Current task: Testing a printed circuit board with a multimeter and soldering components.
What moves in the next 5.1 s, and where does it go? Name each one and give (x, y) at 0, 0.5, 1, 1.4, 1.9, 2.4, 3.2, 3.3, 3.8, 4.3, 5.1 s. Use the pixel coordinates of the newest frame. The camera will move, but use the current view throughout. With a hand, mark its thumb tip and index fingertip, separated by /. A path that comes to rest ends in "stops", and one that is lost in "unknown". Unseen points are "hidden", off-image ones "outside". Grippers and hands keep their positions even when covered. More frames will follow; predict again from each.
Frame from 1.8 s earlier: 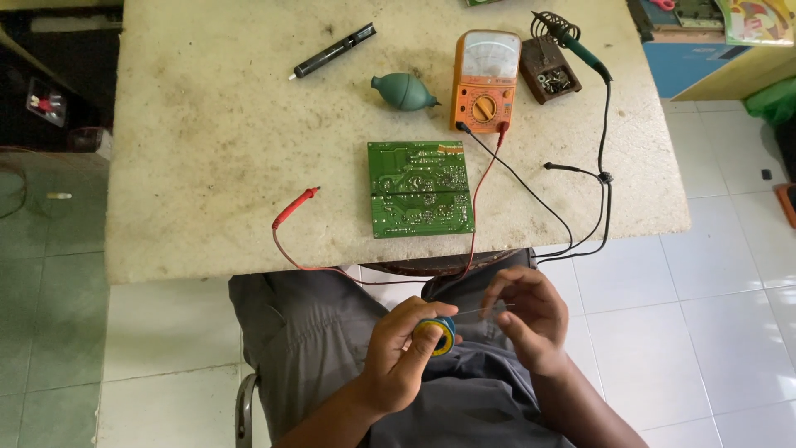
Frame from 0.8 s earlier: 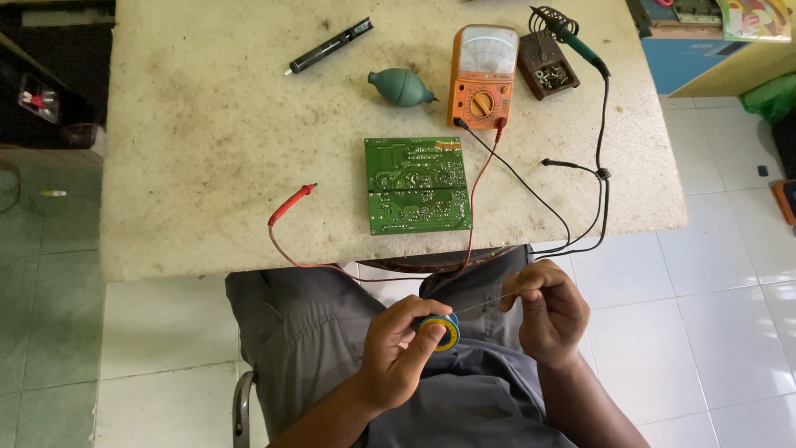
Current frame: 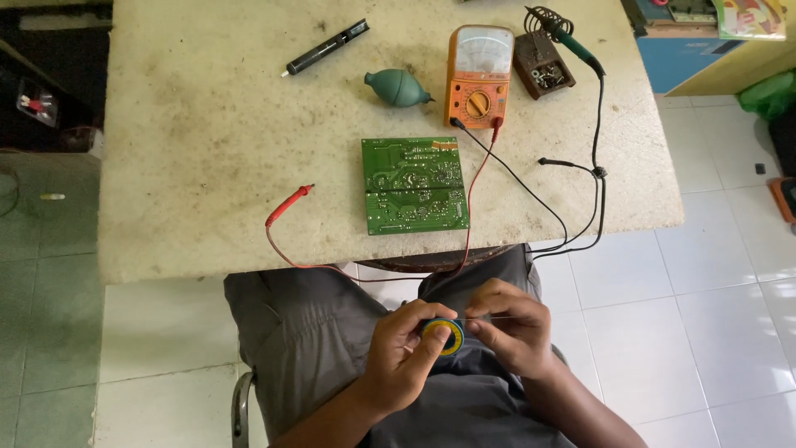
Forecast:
blue and yellow solder wire spool: (443, 336) (450, 341) (444, 338) (432, 333) (368, 264) (345, 207) (340, 210) (341, 208) (344, 207) (349, 207) (353, 209)
teal-handled soldering iron: (567, 40) (567, 40) (567, 40) (567, 40) (567, 40) (567, 40) (617, 52) (636, 51) (485, 192) (479, 195) (478, 199)
left hand: (445, 328)/(455, 318) (451, 334)/(462, 324) (445, 332)/(457, 322) (433, 326)/(445, 320) (365, 259)/(374, 246) (340, 199)/(350, 190) (355, 196)/(356, 199) (357, 196)/(357, 200) (363, 195)/(361, 198) stops
right hand: (468, 326)/(469, 315) (478, 320)/(481, 316) (502, 300)/(503, 301) (516, 302)/(514, 302) (562, 215)/(555, 216) (558, 75)/(545, 88) (666, 65)/(656, 64) (684, 72)/(674, 74) (534, 216)/(513, 200) (509, 215)/(506, 206) (509, 214)/(506, 210)

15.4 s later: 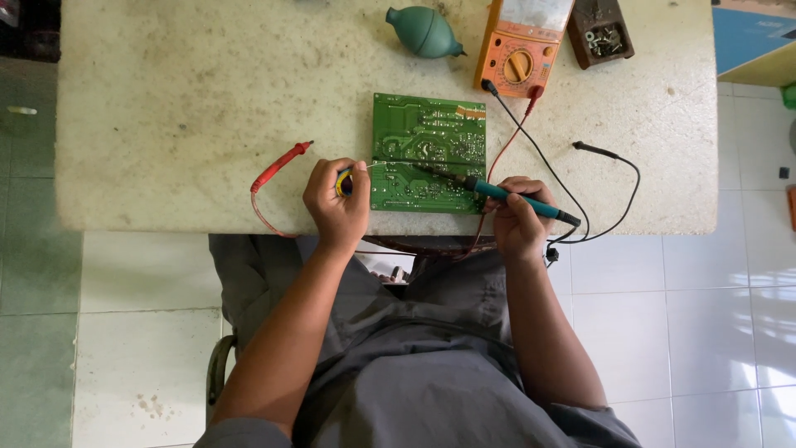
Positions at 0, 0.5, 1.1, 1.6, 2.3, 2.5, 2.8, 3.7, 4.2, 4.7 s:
blue and yellow solder wire spool: (345, 182) (345, 183) (345, 183) (361, 184) stops
teal-handled soldering iron: (494, 190) (493, 191) (498, 192) (509, 186) (519, 186) (519, 193) stops
left hand: (359, 162)/(359, 168) (360, 162)/(359, 169) (362, 164)/(361, 172) (384, 169)/(381, 173) stops
right hand: (512, 197)/(511, 193) (511, 197)/(511, 193) (516, 196)/(516, 193) (533, 195)/(532, 189) (539, 198)/(540, 189) (539, 202)/(541, 195) (533, 205)/(537, 197) stops

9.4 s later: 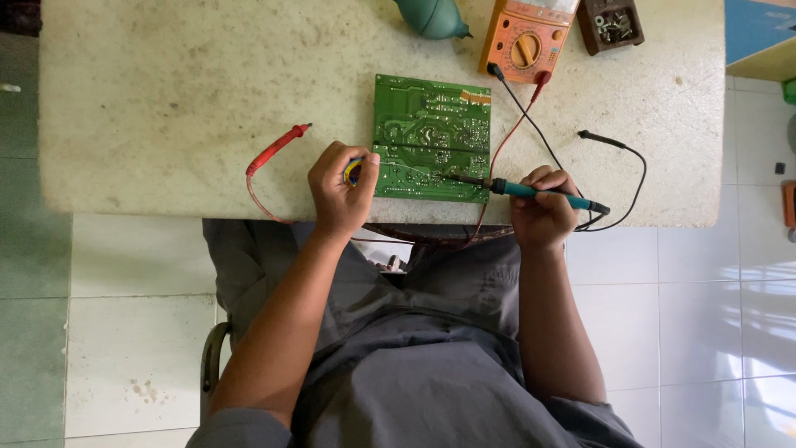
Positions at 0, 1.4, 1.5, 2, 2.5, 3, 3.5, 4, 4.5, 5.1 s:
teal-handled soldering iron: (520, 190) (511, 190) (510, 188) stops
right hand: (537, 201)/(542, 194) (527, 197)/(530, 190) (526, 196)/(530, 190) (523, 196)/(528, 191) (523, 195)/(527, 190) (523, 191)/(528, 188) (523, 193)/(528, 190) (523, 194)/(526, 188) stops

